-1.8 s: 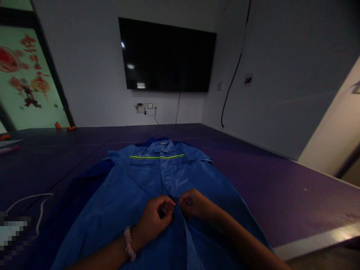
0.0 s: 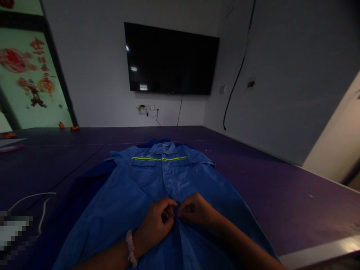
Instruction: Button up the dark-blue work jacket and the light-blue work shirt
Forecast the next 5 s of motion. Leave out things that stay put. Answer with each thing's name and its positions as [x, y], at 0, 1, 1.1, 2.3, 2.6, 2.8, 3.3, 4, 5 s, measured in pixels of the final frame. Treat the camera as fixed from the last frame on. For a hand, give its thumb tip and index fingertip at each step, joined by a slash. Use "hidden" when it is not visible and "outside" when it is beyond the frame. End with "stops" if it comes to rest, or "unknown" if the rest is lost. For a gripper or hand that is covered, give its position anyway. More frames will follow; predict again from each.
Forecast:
right hand: [178, 216]/[177, 219] [178, 216]/[179, 218] [178, 217]/[179, 217] [182, 223]/[178, 224] [181, 224]/[178, 223] [180, 223]/[179, 220] [179, 221]/[178, 220] stops

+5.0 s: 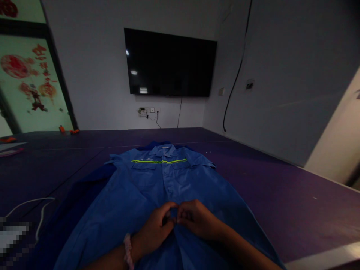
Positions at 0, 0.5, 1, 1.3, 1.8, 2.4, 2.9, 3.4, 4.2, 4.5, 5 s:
left hand: [173, 221]/[180, 209] [174, 222]/[181, 209] [172, 225]/[180, 209] [172, 224]/[180, 210] [176, 224]/[179, 218] [176, 226]/[172, 231] stops

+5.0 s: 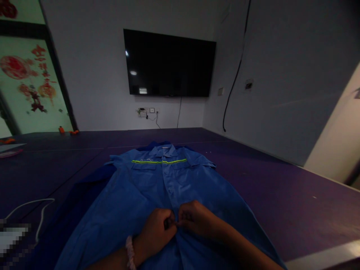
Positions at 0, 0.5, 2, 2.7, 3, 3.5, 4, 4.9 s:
left hand: [173, 226]/[174, 232] [172, 227]/[174, 230] [172, 224]/[173, 229] [172, 223]/[172, 228] [171, 223]/[171, 227] [170, 224]/[170, 226] [170, 225]/[169, 224] [170, 226]/[170, 232]

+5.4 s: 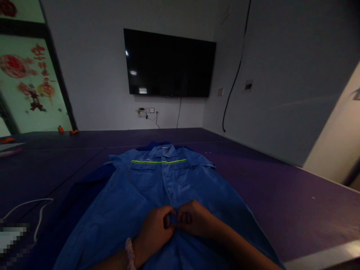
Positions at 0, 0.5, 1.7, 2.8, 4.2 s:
left hand: [172, 227]/[177, 222] [172, 228]/[176, 230] [173, 228]/[175, 229] [174, 228]/[175, 232] [181, 243]/[174, 244]

